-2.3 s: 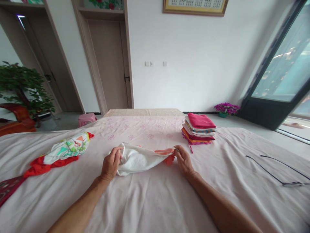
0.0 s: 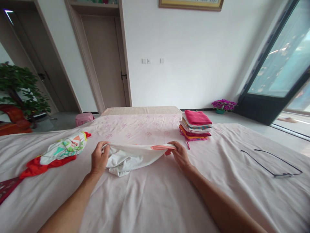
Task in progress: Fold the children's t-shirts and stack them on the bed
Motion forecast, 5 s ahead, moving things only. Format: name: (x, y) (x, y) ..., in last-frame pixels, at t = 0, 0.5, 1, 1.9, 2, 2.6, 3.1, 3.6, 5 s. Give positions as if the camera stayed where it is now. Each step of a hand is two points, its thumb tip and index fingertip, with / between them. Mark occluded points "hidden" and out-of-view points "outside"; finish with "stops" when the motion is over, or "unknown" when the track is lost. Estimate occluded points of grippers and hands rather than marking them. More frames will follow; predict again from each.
white printed children's top with orange trim: (136, 158) (128, 149) (136, 115) (139, 149) stops
right hand: (171, 147)/(168, 145) (167, 122)/(171, 125) (171, 119)/(170, 119) (171, 140)/(166, 138) (159, 138)/(156, 135) (155, 141)/(156, 134) stops

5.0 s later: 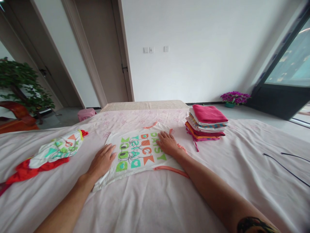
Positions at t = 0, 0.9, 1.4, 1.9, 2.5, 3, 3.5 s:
left hand: (115, 153)/(115, 146) (115, 153)/(115, 146) (124, 157)/(127, 147) (125, 144)/(127, 142) (119, 145)/(118, 138) (125, 171)/(127, 156) (114, 182)/(118, 166)

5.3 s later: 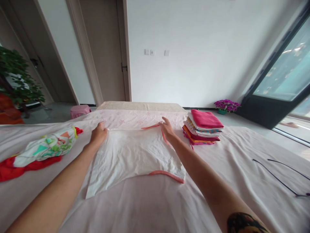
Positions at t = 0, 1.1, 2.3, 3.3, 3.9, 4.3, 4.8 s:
right hand: (160, 124)/(161, 118) (161, 151)/(160, 142) (161, 151)/(159, 143) (187, 151)/(184, 147) (179, 158)/(176, 148) (169, 151)/(164, 144) (165, 159)/(159, 154)

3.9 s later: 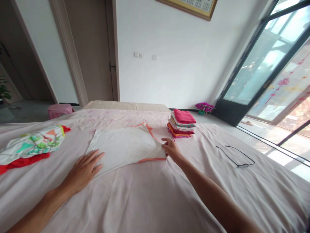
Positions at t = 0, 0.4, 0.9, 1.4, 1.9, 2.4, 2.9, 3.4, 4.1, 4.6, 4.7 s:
white printed children's top with orange trim: (125, 146) (122, 146) (122, 146) (122, 146) (121, 147) (120, 143) (122, 139) (123, 139) (122, 143) (123, 149) (123, 149)
left hand: (100, 165)/(103, 155) (100, 165)/(103, 155) (100, 165)/(104, 154) (100, 165)/(103, 155) (88, 180)/(94, 174) (87, 159)/(89, 158) (96, 142)/(95, 139) (94, 142)/(95, 137) (82, 158)/(91, 158) (116, 154)/(117, 146) (112, 154)/(112, 145)
right hand: (163, 147)/(161, 140) (155, 141)/(151, 137) (152, 148)/(147, 145) (150, 148)/(148, 141) (155, 157)/(147, 155) (150, 142)/(149, 144) (147, 135)/(148, 137) (149, 135)/(149, 133) (156, 148)/(152, 151) (131, 157)/(129, 146) (134, 155)/(131, 145)

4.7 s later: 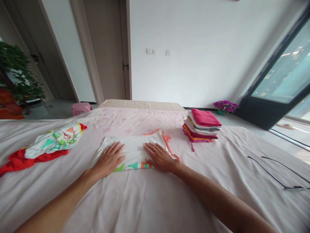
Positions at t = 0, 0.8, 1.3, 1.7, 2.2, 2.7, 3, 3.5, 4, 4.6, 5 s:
white printed children's top with orange trim: (135, 151) (134, 152) (135, 153) (135, 153) (135, 153) (134, 153) (134, 154) (133, 157) (135, 158) (137, 157) (139, 156)
left hand: (124, 156)/(124, 146) (113, 152)/(112, 144) (113, 152)/(113, 144) (113, 152)/(113, 144) (113, 152)/(113, 144) (107, 140)/(109, 135) (108, 139)/(111, 137) (97, 154)/(100, 153) (106, 157)/(110, 155) (125, 149)/(126, 151) (134, 159)/(136, 148)
right hand: (146, 160)/(144, 148) (161, 132)/(161, 131) (162, 137)/(158, 137) (163, 137)/(158, 137) (158, 141)/(152, 139) (158, 138)/(155, 131) (159, 137)/(158, 136) (166, 146)/(162, 146) (165, 150)/(158, 151) (157, 147)/(150, 143) (147, 159)/(149, 146)

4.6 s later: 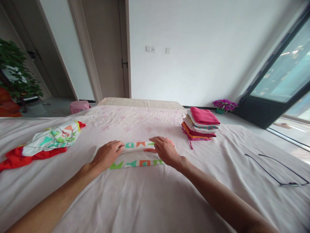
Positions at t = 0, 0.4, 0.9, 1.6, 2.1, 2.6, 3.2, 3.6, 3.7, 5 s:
white printed children's top with orange trim: (136, 155) (137, 154) (134, 155) (133, 155) (132, 155) (134, 154) (144, 154) (148, 153) stops
left hand: (123, 147)/(124, 148) (133, 156)/(135, 146) (116, 158)/(119, 147) (102, 153)/(94, 151) (104, 152)/(100, 152) (109, 145)/(108, 144) (135, 141)/(134, 138) (144, 147)/(143, 143) (145, 146)/(143, 143) unknown
right hand: (156, 145)/(149, 141) (145, 157)/(147, 144) (154, 155)/(155, 144) (154, 155)/(155, 144) (154, 155)/(154, 144) (152, 161)/(147, 150) (152, 161)/(147, 150) (153, 161)/(148, 150) (153, 161)/(148, 150) (154, 158)/(148, 152)

